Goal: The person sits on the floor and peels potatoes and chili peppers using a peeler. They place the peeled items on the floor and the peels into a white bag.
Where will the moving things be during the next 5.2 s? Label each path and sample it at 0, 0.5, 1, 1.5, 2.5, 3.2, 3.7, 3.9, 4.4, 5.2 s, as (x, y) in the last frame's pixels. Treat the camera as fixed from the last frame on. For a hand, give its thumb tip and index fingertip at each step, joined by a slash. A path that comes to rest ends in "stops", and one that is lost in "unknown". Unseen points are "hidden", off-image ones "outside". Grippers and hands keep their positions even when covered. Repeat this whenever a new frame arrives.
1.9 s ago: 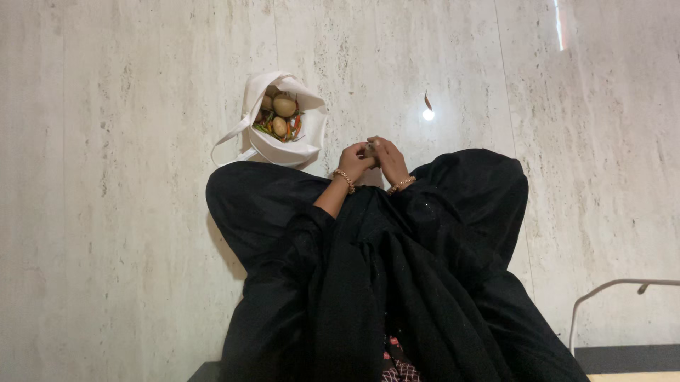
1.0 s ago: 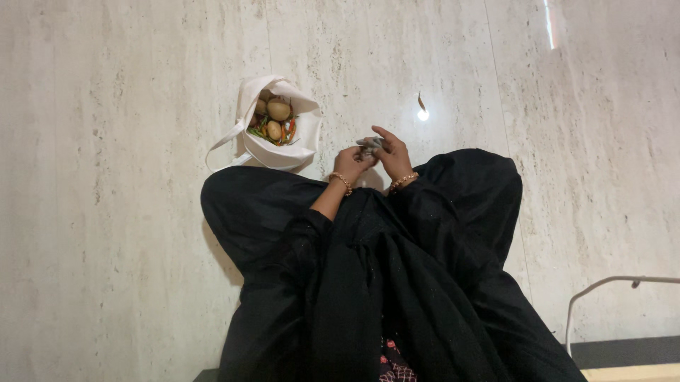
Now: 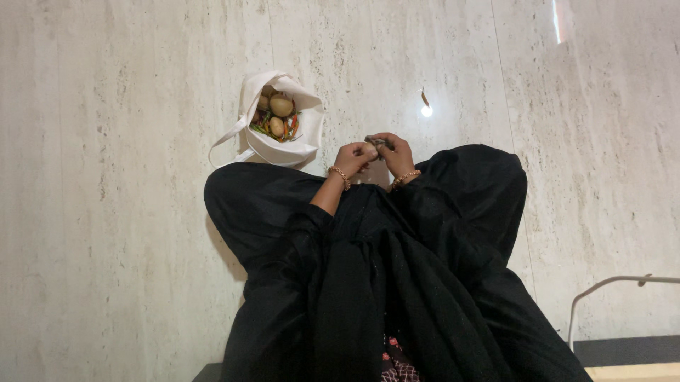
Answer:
left hand: (375, 154)/(372, 150) (374, 149)/(368, 143) (373, 150)/(370, 142) (374, 157)/(373, 146) (376, 160)/(377, 154) (370, 149)/(370, 143) (368, 153)/(364, 139) (375, 161)/(369, 150) (372, 151)/(365, 131) (380, 158)/(373, 140)

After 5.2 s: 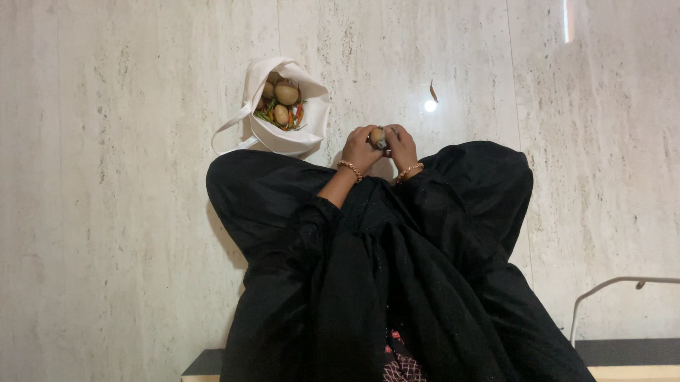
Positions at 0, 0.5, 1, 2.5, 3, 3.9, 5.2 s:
small brown potato: (377, 136) (379, 133) (374, 84) stops
yellow-brown potato: (280, 114) (280, 114) (280, 114) (306, 108) (364, 151) (366, 147) (368, 147)
left hand: (384, 148)/(377, 129) (382, 145)/(379, 121) (375, 98)/(372, 74) (313, 116)/(306, 96) (358, 137)/(373, 145) (362, 129)/(370, 146) (363, 130)/(372, 141)
right hand: (388, 128)/(382, 130) (393, 131)/(383, 136) (386, 129)/(381, 135) (379, 137)/(380, 131) (379, 146)/(375, 137) (374, 146)/(370, 135) (372, 143)/(370, 134)

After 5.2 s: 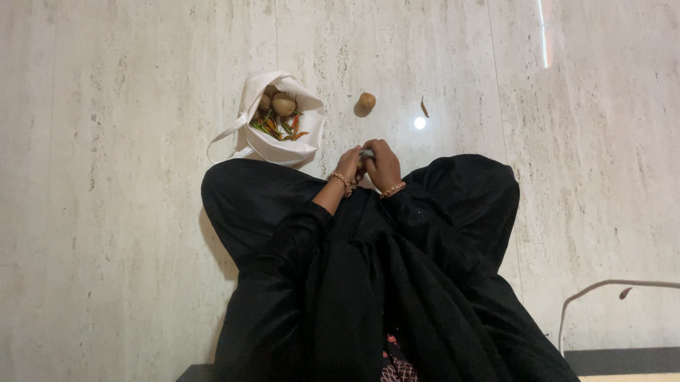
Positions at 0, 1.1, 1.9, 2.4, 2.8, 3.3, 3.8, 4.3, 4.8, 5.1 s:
yellow-brown potato: (361, 162) (361, 162) (362, 159) (356, 155) (356, 157) (357, 156) (352, 147) (357, 153) (362, 158) (350, 151)
left hand: (357, 146)/(365, 156) (357, 147)/(366, 157) (355, 143)/(366, 160) (348, 141)/(360, 153) (351, 143)/(360, 150) (353, 149)/(362, 149) (355, 144)/(359, 146) (361, 152)/(363, 151) (362, 153)/(359, 151) (353, 147)/(349, 147)

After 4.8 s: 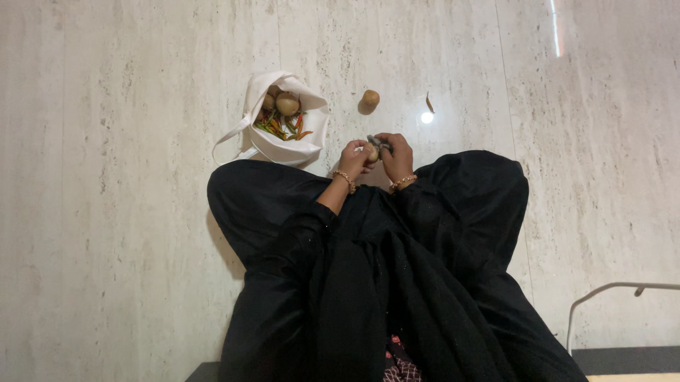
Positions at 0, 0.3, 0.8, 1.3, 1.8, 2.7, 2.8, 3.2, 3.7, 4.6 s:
grey cloth: (377, 144) (367, 151) (370, 151) (378, 146) (377, 148) (376, 151) (368, 153) stops
yellow-brown potato: (370, 152) (358, 145) (359, 148) (371, 154) (367, 152) (364, 150) (358, 146) stops
right hand: (384, 147)/(380, 136) (374, 156)/(368, 146) (377, 154)/(370, 143) (382, 145)/(380, 137) (380, 147)/(376, 141) (379, 152)/(376, 142) (373, 157)/(371, 147) stops

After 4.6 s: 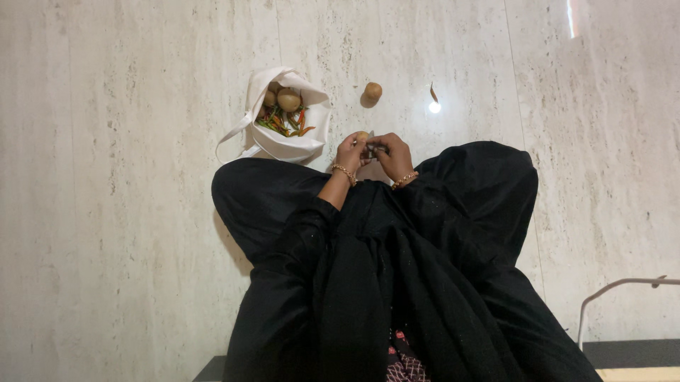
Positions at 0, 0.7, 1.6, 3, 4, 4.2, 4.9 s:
grey cloth: (371, 147) (374, 149) (366, 139) (380, 139) (377, 139) (376, 141) (384, 137)
yellow-brown potato: (361, 138) (361, 137) hidden (370, 139) (371, 146) (368, 144) (376, 140)

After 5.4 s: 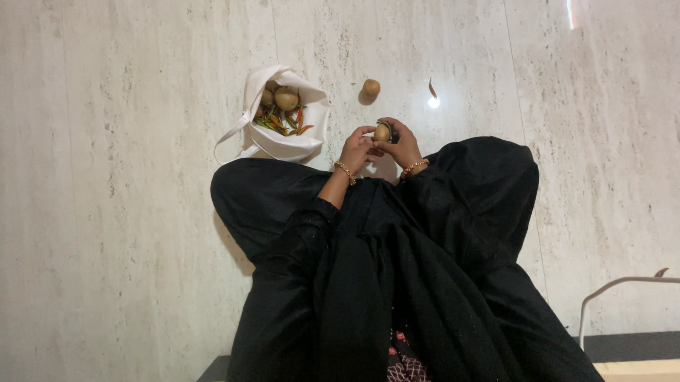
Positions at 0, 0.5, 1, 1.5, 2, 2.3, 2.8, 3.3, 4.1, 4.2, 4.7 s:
grey cloth: (391, 132) (387, 137) (400, 126) (404, 113) (404, 109) (383, 129) (376, 131) (371, 128) (375, 147) (375, 143) (402, 126)
yellow-brown potato: (381, 133) (380, 137) (391, 127) (392, 68) stops
orange-red chili pepper: (305, 129) (305, 129) (305, 129) (305, 129) (305, 129) (305, 129) (330, 133) (357, 138) (376, 138) (376, 131) (367, 133)
left hand: (373, 142)/(375, 130) (377, 144)/(370, 138) (361, 129)/(352, 131) (291, 132)/(286, 124) (312, 128)/(304, 125) (311, 130)/(307, 123) (309, 123)/(309, 120) (358, 130)/(355, 129) (371, 135)/(369, 132) (367, 128)/(365, 126) (362, 128)/(360, 128)
right hand: (374, 145)/(380, 122) (373, 150)/(375, 127) (383, 138)/(390, 117) (407, 115)/(406, 108) (411, 112)/(414, 96) (390, 119)/(389, 119) (382, 130)/(380, 123) (384, 125)/(383, 126) (379, 142)/(381, 138) (381, 142)/(383, 137) (402, 110)/(409, 118)

